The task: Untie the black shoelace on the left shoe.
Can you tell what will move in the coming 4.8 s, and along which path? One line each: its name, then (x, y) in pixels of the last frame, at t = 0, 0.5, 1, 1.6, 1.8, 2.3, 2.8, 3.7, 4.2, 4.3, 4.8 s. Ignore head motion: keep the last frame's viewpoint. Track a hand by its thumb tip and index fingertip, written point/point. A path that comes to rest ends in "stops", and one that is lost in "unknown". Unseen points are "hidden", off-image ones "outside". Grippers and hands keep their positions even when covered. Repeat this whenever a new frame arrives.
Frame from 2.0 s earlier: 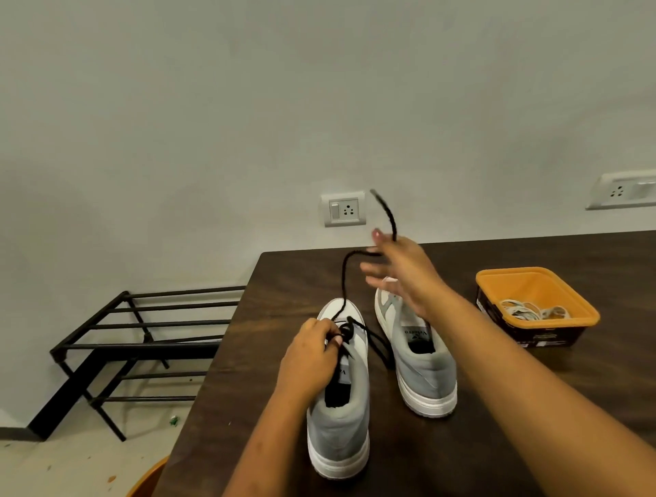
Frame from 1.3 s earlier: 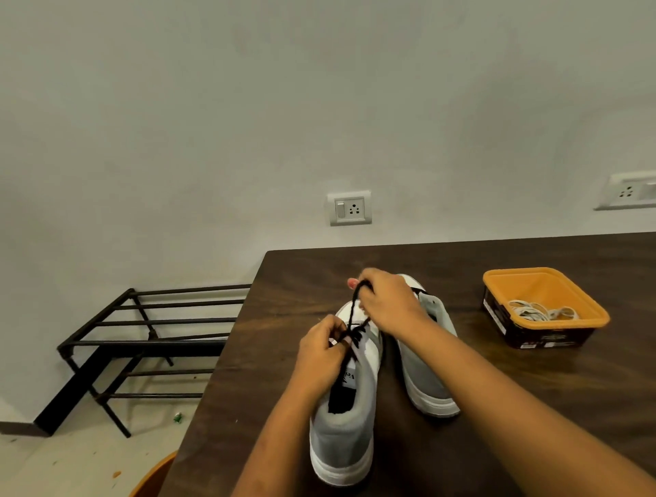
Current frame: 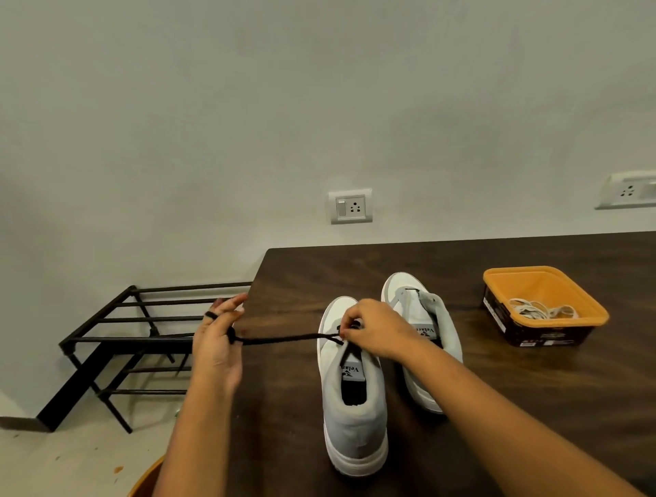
black shoelace: (297, 337) (325, 306) (377, 303) (371, 326) (370, 328) (352, 325) (351, 326) (321, 329) (349, 323) (348, 322) (316, 343)
left hand: (243, 310)/(245, 293) (260, 302)/(253, 300) (330, 325)/(331, 327) (350, 341)/(350, 321) (349, 330)/(347, 325) (327, 321)/(336, 325) (342, 334)/(347, 329) (250, 302)/(249, 302) (348, 325)/(345, 323) (342, 321)/(343, 325) (259, 298)/(262, 301)
right hand: (339, 331)/(338, 333) (371, 238)/(364, 240) (390, 238)/(411, 191) (353, 304)/(355, 281) (364, 292)/(376, 253) (360, 340)/(357, 340) (356, 335)/(355, 340) (354, 338)/(357, 342) (353, 339)/(357, 333) stops

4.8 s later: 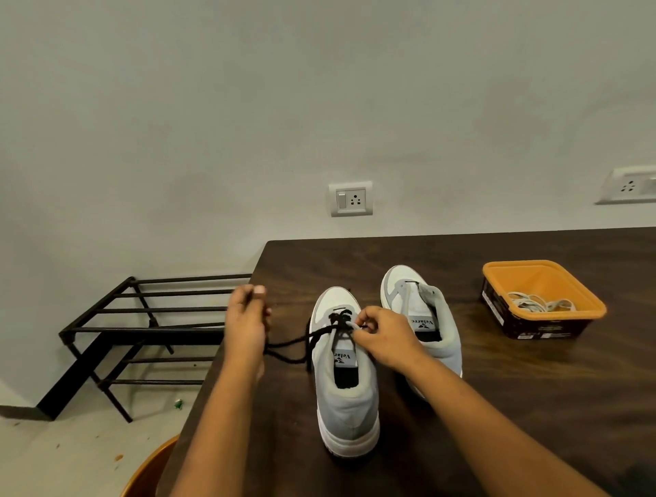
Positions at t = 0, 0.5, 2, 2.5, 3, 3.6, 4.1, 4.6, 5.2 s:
black shoelace: (316, 334) (342, 320) (341, 322) (333, 324) (345, 321) (343, 316) (345, 320) (348, 319) (355, 322)
left hand: (259, 288)/(263, 291) (339, 312)/(346, 315) (331, 325)/(329, 331) (329, 326)/(329, 327) (328, 322)/(329, 324) (326, 316)/(327, 330) (325, 314)/(328, 326) (326, 314)/(328, 325) (336, 321)/(339, 309)
right hand: (354, 330)/(354, 326) (353, 327)/(352, 325) (365, 308)/(351, 300) (334, 320)/(334, 319) (368, 286)/(360, 292) (356, 290)/(345, 296) (353, 292)/(345, 307) (375, 305)/(377, 304) (376, 276)/(352, 263)

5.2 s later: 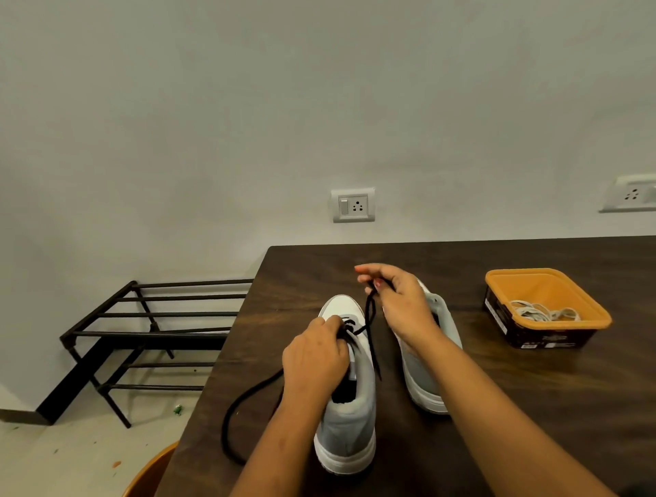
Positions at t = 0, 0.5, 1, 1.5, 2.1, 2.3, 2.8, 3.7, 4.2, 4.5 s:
black shoelace: (357, 330) (338, 325) (337, 326) (331, 325) (336, 329) (338, 325) (306, 332) (300, 335) (326, 332) (330, 330)
left hand: (338, 329)/(340, 317) (332, 325)/(336, 320) (332, 326)/(342, 329) (334, 316)/(340, 318) (342, 333)/(344, 321) (343, 319)/(342, 318) (254, 300)/(258, 302) (249, 296)/(253, 302) (309, 332)/(318, 318) (316, 323)/(322, 323)
right hand: (378, 284)/(354, 270) (348, 342)/(343, 331) (355, 330)/(353, 329) (355, 327)/(352, 328) (354, 327)/(354, 329) (354, 327)/(354, 329) (356, 326)/(356, 328) (354, 328)/(353, 332) (351, 327)/(344, 310) (351, 331)/(340, 317)

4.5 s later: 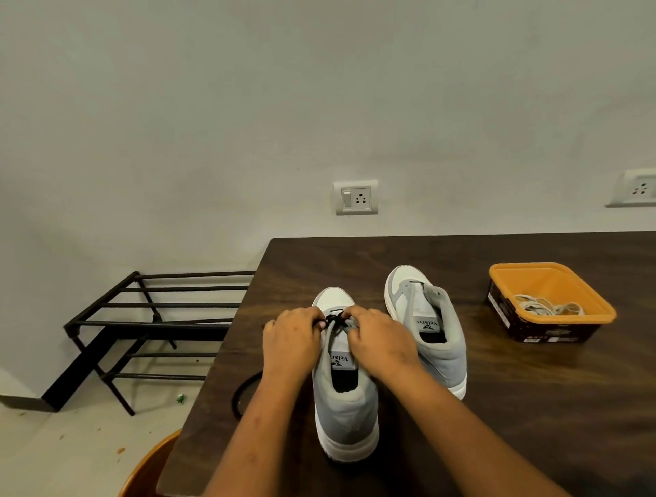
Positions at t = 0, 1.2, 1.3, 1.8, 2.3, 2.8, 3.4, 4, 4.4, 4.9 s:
black shoelace: (332, 322) (342, 318) (334, 320) (350, 316) (333, 321) (343, 322) (366, 307) (357, 323) (346, 321) (332, 318)
left hand: (318, 315)/(323, 315) (329, 321)/(326, 324) (328, 322)/(325, 325) (328, 322)/(323, 330) (328, 322)/(326, 329) (328, 319)/(323, 331) (327, 320)/(322, 332) (335, 320)/(343, 305) (334, 312)/(338, 315) (323, 313)/(330, 309)
right hand: (353, 322)/(342, 308) (334, 320)/(339, 314) (336, 321)/(335, 318) (395, 283)/(389, 276) (339, 317)/(341, 319) (342, 296)/(349, 309) (394, 255)/(385, 264) (360, 301)/(346, 304) (351, 315)/(348, 310) (364, 319)/(367, 336)

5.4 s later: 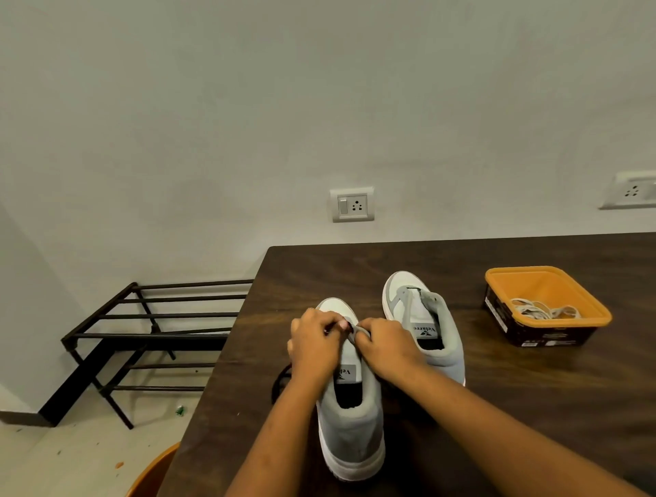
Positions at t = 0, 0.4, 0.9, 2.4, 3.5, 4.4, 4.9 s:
black shoelace: (330, 328) (336, 329) (332, 327) (294, 338) (345, 329) (338, 332) (351, 333)
left hand: (335, 314)/(347, 317) (328, 318)/(327, 311) (305, 305)/(321, 306) (203, 310)/(207, 310) (330, 331)/(327, 336) (325, 331)/(327, 331) (325, 328)/(325, 331)
right hand: (357, 325)/(357, 334) (354, 329)/(355, 338) (354, 328)/(354, 337) (351, 327)/(353, 334) (349, 330)/(349, 335) (341, 328)/(338, 328) (351, 295)/(351, 303)

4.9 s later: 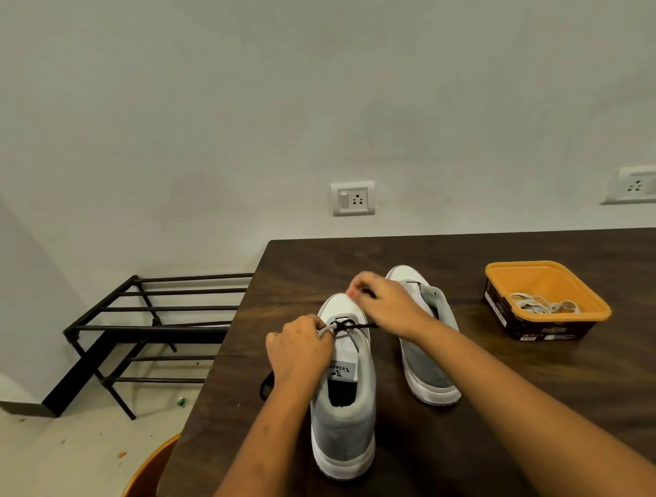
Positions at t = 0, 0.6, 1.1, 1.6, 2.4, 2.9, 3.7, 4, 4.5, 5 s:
black shoelace: (351, 326) (359, 306) (341, 323) (368, 326) (340, 327) (326, 319) (312, 321) (312, 329) (269, 376) (306, 326)
left hand: (324, 321)/(325, 324) (326, 320)/(320, 323) (324, 321)/(319, 325) (332, 319)/(341, 302) (339, 329)/(340, 323) (313, 314)/(319, 319) (293, 311)/(297, 304) (301, 295)/(302, 308) (336, 319)/(337, 318) (274, 294)/(273, 293)
right hand: (351, 288)/(351, 296) (390, 257)/(388, 260) (339, 325)/(341, 328) (378, 282)/(368, 285) (340, 327)/(350, 323) (350, 326)/(353, 323) (354, 324)/(357, 327) (356, 329)/(355, 327) (354, 328)/(354, 328) (358, 332)/(356, 326)

